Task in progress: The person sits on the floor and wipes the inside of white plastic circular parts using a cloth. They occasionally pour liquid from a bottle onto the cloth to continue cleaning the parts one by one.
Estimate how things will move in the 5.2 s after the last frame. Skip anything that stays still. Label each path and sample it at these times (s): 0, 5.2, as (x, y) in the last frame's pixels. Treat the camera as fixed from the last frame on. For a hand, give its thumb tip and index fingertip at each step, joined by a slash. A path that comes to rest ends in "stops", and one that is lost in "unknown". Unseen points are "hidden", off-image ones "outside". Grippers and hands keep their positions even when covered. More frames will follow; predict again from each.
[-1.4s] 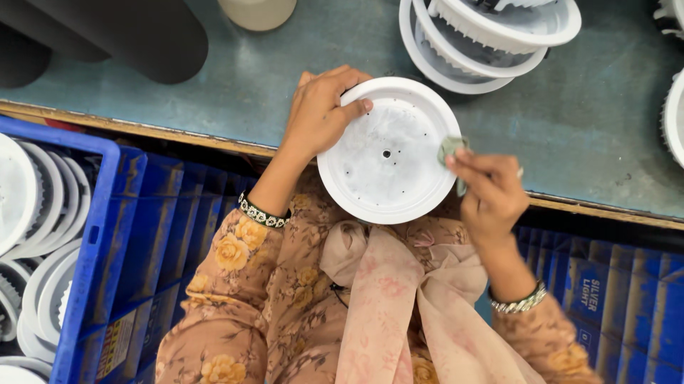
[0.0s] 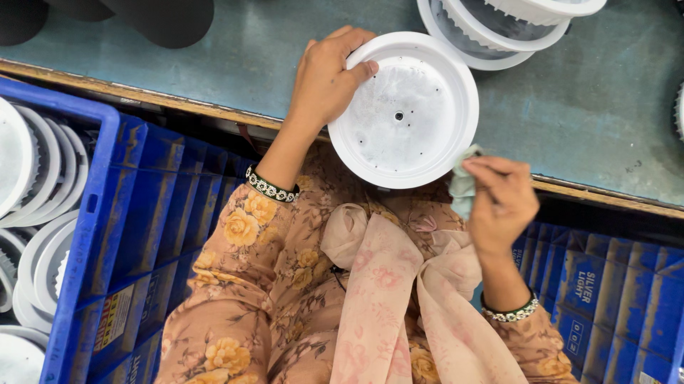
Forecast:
left hand: (375, 64)/(377, 48) (363, 54)/(353, 59)
right hand: (479, 178)/(469, 166) (472, 161)/(464, 153)

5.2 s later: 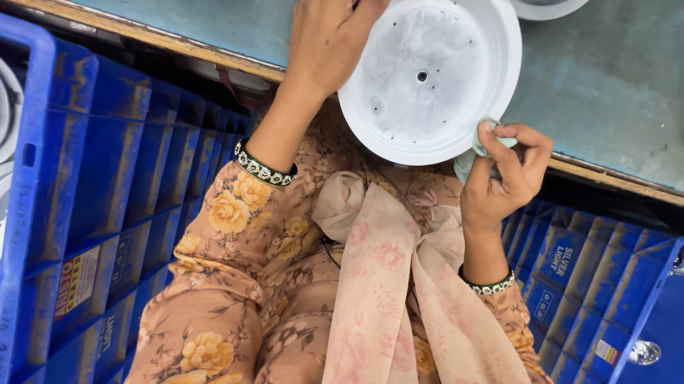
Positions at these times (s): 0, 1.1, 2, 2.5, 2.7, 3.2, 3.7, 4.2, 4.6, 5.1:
white plastic circular part: (426, 75) (414, 102) (411, 105) outside outside outside stops
white plastic circular part with grey smudges: hidden outside outside outside outside outside outside (414, 33) (406, 54) (410, 51)
pale green cloth: (480, 146) (517, 32) (508, 130) (563, 116) (575, 112) (571, 123) (555, 117) (556, 115) (524, 80) (487, 49)
left hand: outside (394, 41)/(425, 7) (398, 44)/(428, 8) outside outside outside outside (388, 137)/(403, 88) outside outside
right hand: (487, 137)/(482, 128) (505, 71)/(500, 19) (523, 123)/(525, 96) (593, 87)/(609, 53) (614, 71)/(634, 35) (606, 78)/(628, 43) (591, 81)/(609, 55) (596, 79)/(605, 63) (550, 51)/(554, 19) (492, 81)/(479, 57)

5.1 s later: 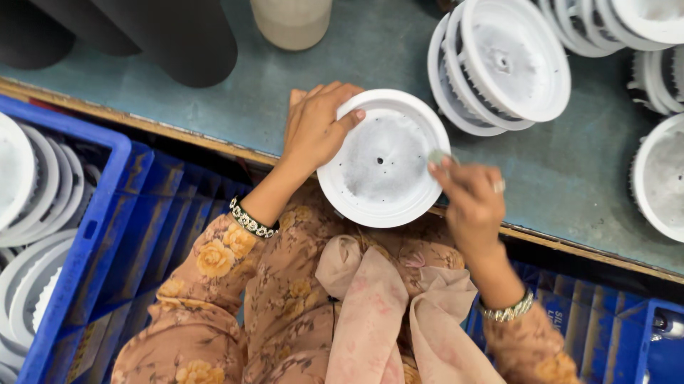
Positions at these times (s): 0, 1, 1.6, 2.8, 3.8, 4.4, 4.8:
white plastic circular part with grey smudges: (383, 159) (383, 156) (374, 169) (384, 175) (390, 145) (411, 178) (422, 178)
pale green cloth: (437, 159) (402, 214) (316, 160) (427, 241) (438, 221) (426, 164) (393, 165)
left hand: (363, 110)/(364, 100) (358, 114)/(363, 93) (325, 91)/(339, 73) (333, 193)/(317, 177) (348, 142)/(343, 88) (392, 152)/(400, 111) (389, 148)/(395, 120)
right hand: (446, 180)/(431, 165) (411, 235)/(388, 218) (336, 177)/(307, 166) (444, 238)/(420, 216) (469, 209)/(464, 187) (439, 135)/(452, 126) (397, 130)/(405, 124)

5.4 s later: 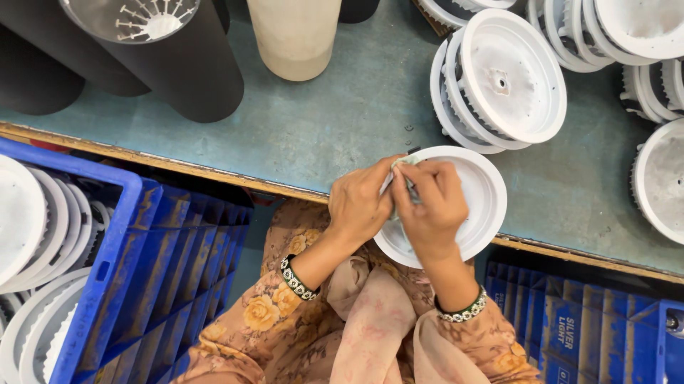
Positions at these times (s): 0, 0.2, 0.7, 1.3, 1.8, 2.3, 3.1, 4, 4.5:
white plastic circular part with grey smudges: (440, 207) (441, 206) (445, 209) (453, 211) (453, 214) (446, 209) (429, 205) stops
pale green cloth: (399, 176) (420, 199) (426, 199) (409, 203) (413, 201) (503, 232) (498, 210) hidden hidden
left hand: (399, 178)/(403, 155) (399, 177)/(403, 155) (405, 182)/(404, 170) (407, 183)/(406, 169) (405, 186)/(404, 168) (406, 180)/(400, 167) (398, 171)/(390, 152) (390, 171)/(384, 151) (386, 171)/(382, 152)
right hand: (414, 158)/(424, 157) (420, 156)/(428, 156) (428, 163)/(433, 164) (424, 170)/(433, 176) (418, 165)/(428, 173) (539, 201)/(543, 198) (445, 156)/(446, 146) (403, 153)/(412, 159) (402, 154)/(410, 165)

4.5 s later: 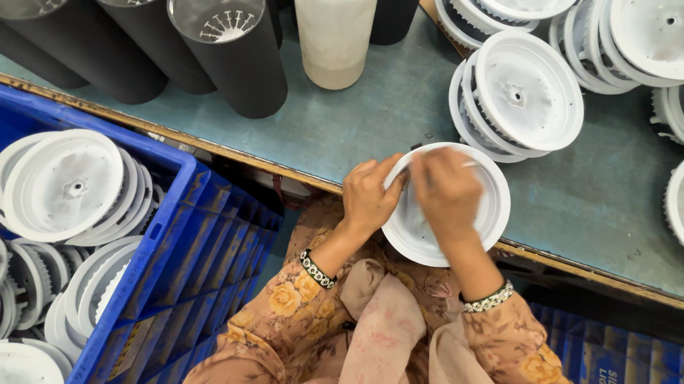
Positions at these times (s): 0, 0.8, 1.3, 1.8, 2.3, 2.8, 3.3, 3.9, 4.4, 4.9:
white plastic circular part with grey smudges: (445, 204) (445, 203) (445, 200) (441, 200) (437, 188) (431, 115) (422, 127) (406, 137) (410, 172) (410, 172)
pale green cloth: hidden hidden (443, 200) (469, 258) (452, 274) (447, 198) (438, 194) (466, 196) (484, 228) (480, 239)
translucent white plastic bottle: (336, 35) (336, 35) (336, 35) (336, 35) (336, 35) (336, 35) (336, 35) (336, 35) (355, 30) (426, 45)
left hand: (403, 172)/(400, 154) (402, 170)/(401, 153) (408, 167)/(402, 153) (405, 168)/(400, 156) (381, 158)/(408, 140) (355, 79)/(398, 63) (329, 88)/(398, 79) (376, 107)/(356, 85) (393, 80)/(298, 20) (425, 100)/(383, 26)
right hand: (416, 153)/(424, 163) (404, 154)/(414, 165) (448, 135)/(458, 149) (502, 224)/(505, 232) (482, 233)/(486, 226) (478, 153)/(478, 145) (460, 152)/(458, 144) (503, 167)/(511, 160) (501, 202)/(512, 187) (499, 203)/(497, 185)

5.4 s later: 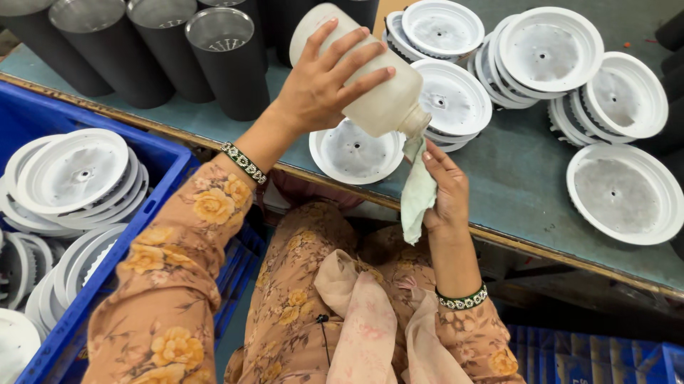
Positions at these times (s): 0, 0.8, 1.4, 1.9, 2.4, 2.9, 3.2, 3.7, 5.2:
white plastic circular part with grey smudges: (356, 146) (356, 146) (356, 146) (352, 151) (355, 149) (358, 149) (354, 150) (355, 151) (335, 178)
pale green cloth: (417, 192) (424, 168) (445, 214) (354, 120) (357, 88) (332, 96) (380, 167) hidden (384, 174)
translucent white plastic bottle: (363, 75) (317, 47) (290, 39) stops
left hand: (357, 89)/(391, 69) (346, 75)/(287, 20) (319, 134)/(290, 111) (324, 148)/(314, 123) (320, 141)/(315, 124) (319, 144)/(313, 127) (321, 145)/(314, 126) (321, 147)/(313, 129) (359, 147)/(343, 135)
right hand: (426, 155)/(421, 140) (432, 175)/(430, 165) (443, 186)/(446, 178) (351, 119)/(355, 109) (352, 92)/(355, 88) (339, 110)/(334, 103) (389, 108)/(392, 103) (359, 104)/(354, 99) (387, 183)/(389, 178)

